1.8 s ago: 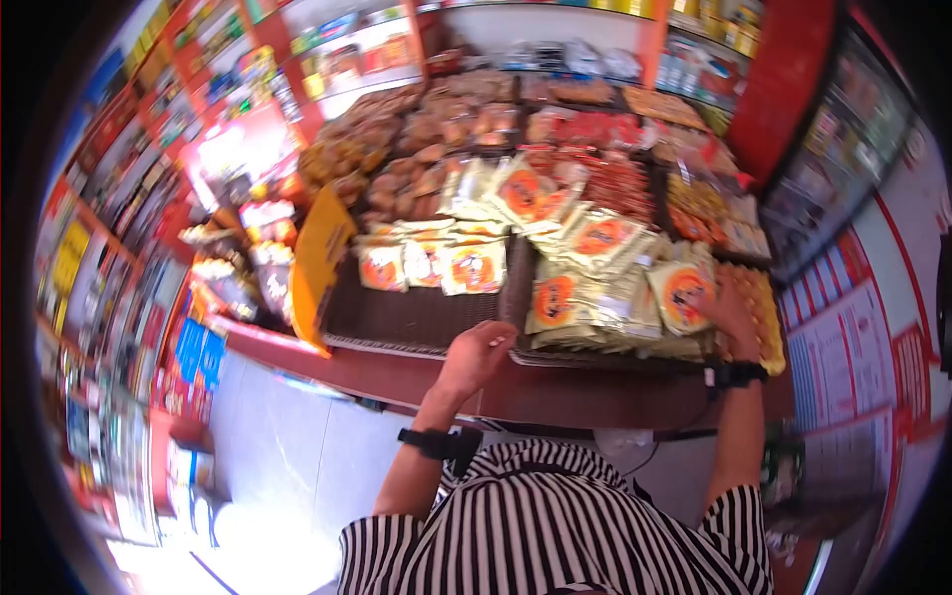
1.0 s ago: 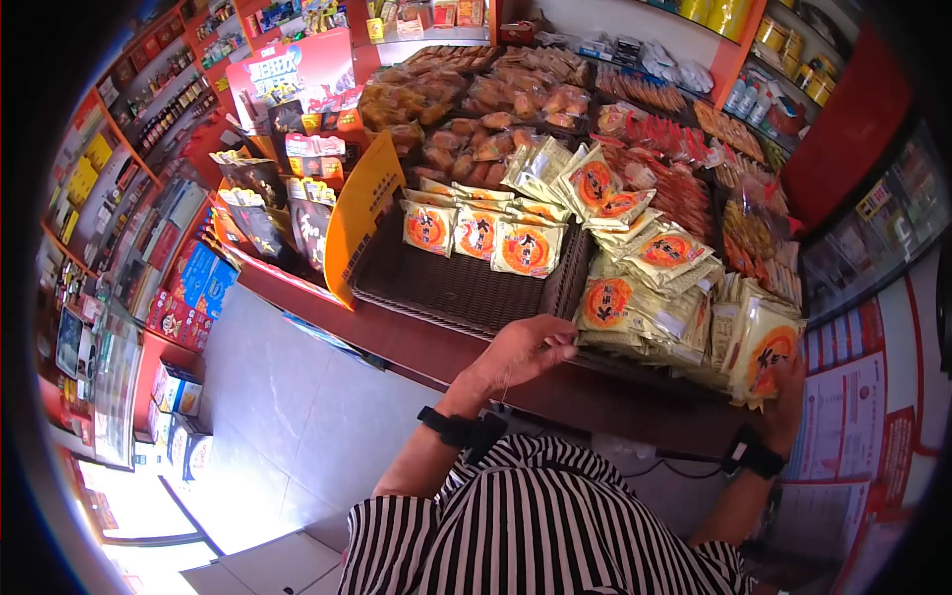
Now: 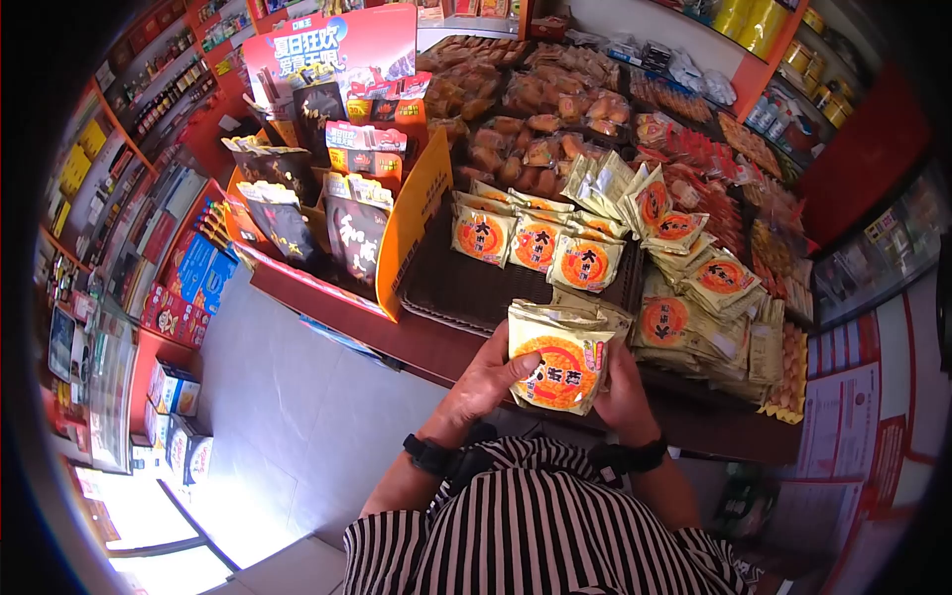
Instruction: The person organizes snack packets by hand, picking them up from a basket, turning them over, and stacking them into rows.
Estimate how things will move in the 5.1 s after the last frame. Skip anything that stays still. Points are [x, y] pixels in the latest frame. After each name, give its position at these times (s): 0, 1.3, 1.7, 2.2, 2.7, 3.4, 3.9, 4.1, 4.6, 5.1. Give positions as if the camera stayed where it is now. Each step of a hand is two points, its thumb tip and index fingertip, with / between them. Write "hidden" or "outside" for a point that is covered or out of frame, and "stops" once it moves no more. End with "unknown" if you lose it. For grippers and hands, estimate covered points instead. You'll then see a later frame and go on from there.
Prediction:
gold and orange rice cracker packet: [558, 367] [525, 339] [529, 311] [535, 262] stops
gold and orange rice cracker packet: hidden [571, 310] [613, 339] [641, 368] [639, 362] [627, 355] [622, 348] [620, 334] [590, 331] [599, 377]
gold and orange rice cracker packet: hidden hidden hidden hidden hidden hidden [651, 319] [654, 309] [627, 305] [620, 327]
left hand: [537, 355]/[543, 320] [510, 328]/[498, 320] [521, 294]/[521, 281] [538, 252]/[542, 239] [541, 246]/[550, 232] [538, 246]/[556, 234] [538, 249]/[556, 227] [581, 275]/[583, 253] [584, 331]/[585, 311] [570, 356]/[592, 339]
right hand: [600, 354]/[589, 327] [566, 336]/[580, 315] [622, 352]/[635, 335] [650, 379]/[663, 366] [649, 371]/[662, 360] [636, 366]/[651, 351] [631, 359]/[647, 344] [628, 345]/[648, 331] [626, 336]/[631, 321] [632, 338]/[627, 320]

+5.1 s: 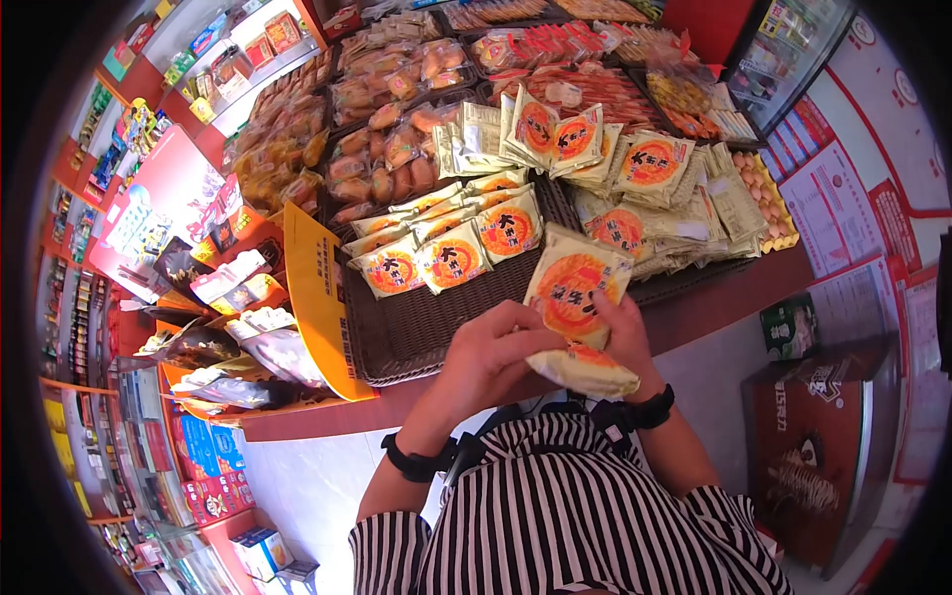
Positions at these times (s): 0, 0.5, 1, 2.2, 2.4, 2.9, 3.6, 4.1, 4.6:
gold and orange rice cracker packet: [583, 370] [520, 345] [524, 314] [547, 298] [549, 300] [592, 267] [572, 290] [568, 296] [549, 295]
gold and orange rice cracker packet: [576, 290] [609, 330] [547, 373] [592, 333] [592, 332] [639, 303] [623, 329] [623, 334] [606, 336]
left hand: [541, 364]/[552, 338] [505, 354]/[506, 344] [499, 337]/[489, 294] [525, 343]/[520, 328] [524, 347]/[515, 334] [497, 348]/[492, 349] [523, 364]/[515, 350] [510, 363]/[505, 364] [485, 359]/[479, 347]
right hand: [594, 296]/[579, 277] [629, 317]/[586, 289] [572, 370]/[545, 344] [616, 336]/[600, 298] [620, 339]/[604, 302] [668, 321]/[653, 268] [648, 349]/[636, 290] [647, 355]/[638, 295] [629, 359]/[623, 305]

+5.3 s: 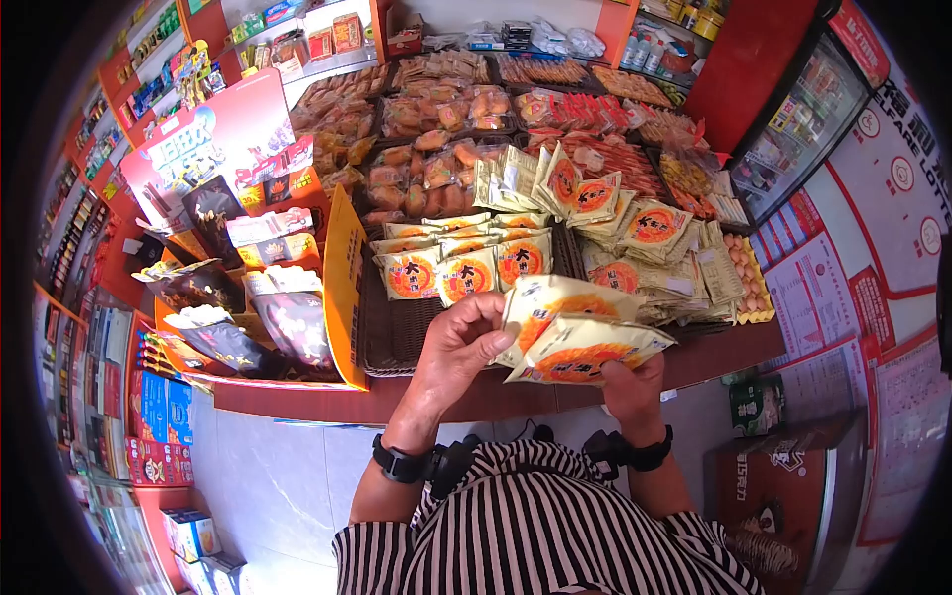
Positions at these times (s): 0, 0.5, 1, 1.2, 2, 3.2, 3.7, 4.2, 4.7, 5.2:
gold and orange rice cracker packet: [565, 309] [554, 325] [535, 334] [522, 338] [487, 346] [520, 279] stops
gold and orange rice cracker packet: [589, 354] [581, 367] [556, 375] [545, 383] [586, 361] [627, 377] [644, 361] [638, 350] [626, 338] [561, 311]
left hand: [514, 331]/[502, 319] [507, 317]/[495, 306] [470, 296]/[464, 302] [454, 302]/[445, 307] [449, 305]/[439, 306] [524, 272]/[524, 254] [531, 264]/[533, 248] [528, 268]/[533, 248] [549, 264]/[543, 243] [539, 333]/[538, 319]
right hand: [604, 364]/[597, 331] [592, 378]/[587, 341] [571, 392]/[567, 357] [563, 398]/[557, 363] [599, 370]/[593, 343] [640, 387]/[638, 371] [657, 371]/[655, 357] [652, 359]/[649, 344] [640, 345]/[632, 329] [598, 318]/[585, 306]

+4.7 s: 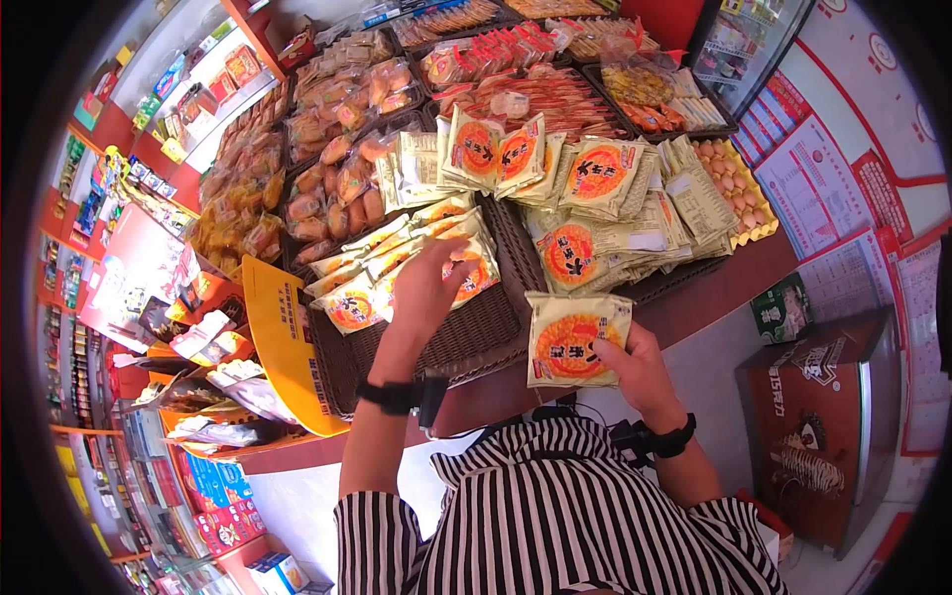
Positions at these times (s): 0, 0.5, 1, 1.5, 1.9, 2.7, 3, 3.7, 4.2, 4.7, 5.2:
gold and orange rice cracker packet: [577, 341] [490, 330] [469, 379] [453, 420] [352, 345] [359, 321] stops
left hand: [470, 267]/[457, 243] [464, 367]/[463, 347] [406, 416]/[400, 395] [430, 434]/[427, 417] [338, 351]/[332, 333] [348, 311]/[349, 293] [346, 312]/[346, 296] [344, 317]/[334, 300] [342, 326]/[324, 298] [359, 332]/[342, 298] [353, 322]/[336, 302]
right hand: [595, 348]/[584, 324] [528, 334]/[513, 317] [492, 403]/[487, 382] [461, 431]/[450, 412] [480, 417]/[469, 393] [499, 411]/[490, 390] [498, 411]/[488, 389] [503, 413]/[494, 390] [522, 410]/[514, 388] stops

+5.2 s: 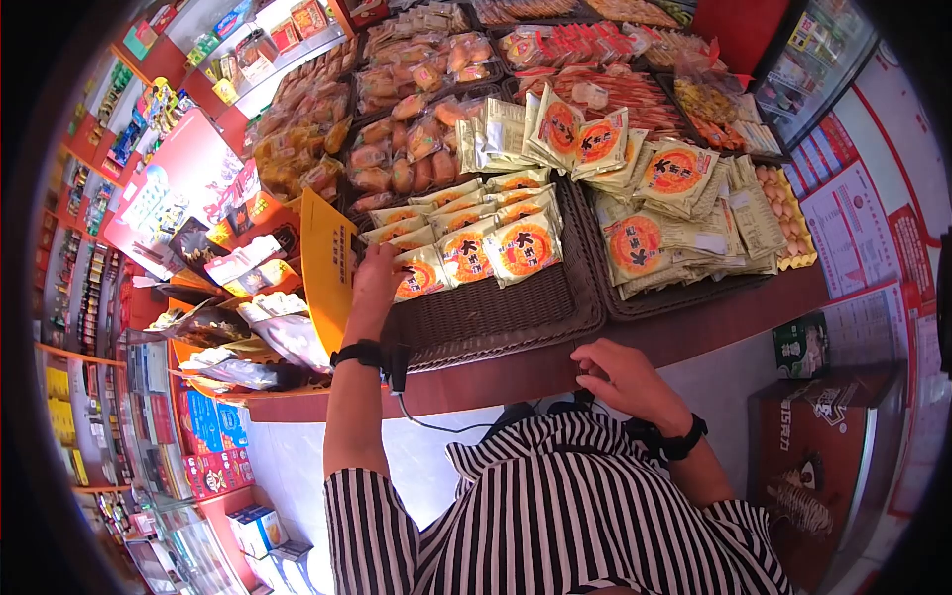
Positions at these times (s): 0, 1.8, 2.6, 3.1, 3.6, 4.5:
gold and orange rice cracker packet: [672, 173] [672, 173] [672, 173] [672, 173] [673, 159] [607, 312]
left hand: [408, 276]/[394, 252] [396, 287]/[381, 264] [575, 202]/[569, 172] [712, 215]/[697, 164] [693, 195]/[693, 148] [595, 329]/[565, 276]

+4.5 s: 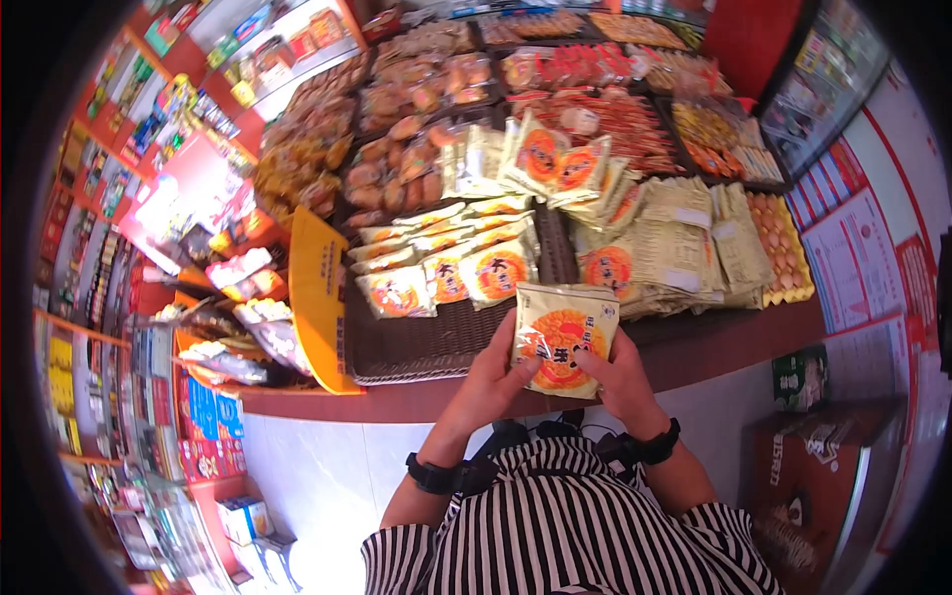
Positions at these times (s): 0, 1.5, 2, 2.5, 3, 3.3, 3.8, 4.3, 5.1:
gold and orange rice cracker packet: [564, 342] [463, 427] [463, 373] [491, 360] [486, 365] [492, 368] [488, 386] [450, 302] [454, 291]
gold and orange rice cracker packet: hidden [494, 402] [529, 402] [515, 421] [528, 416] [536, 408] [528, 395] [527, 383] [533, 377]
left hand: [540, 360]/[520, 305] [443, 419]/[446, 381] [423, 356]/[418, 344] [446, 347]/[438, 339] [440, 355]/[430, 350] [440, 365]/[433, 357] [474, 385]/[475, 361] [445, 297]/[445, 275] [450, 288]/[448, 267]
right hand: [580, 355]/[576, 321] [506, 402]/[492, 387] [551, 378]/[530, 359] [535, 390]/[527, 380] [538, 395]/[556, 399] [545, 391]/[559, 393] [538, 398]/[547, 396] [548, 391]/[549, 388] [554, 393]/[555, 388]

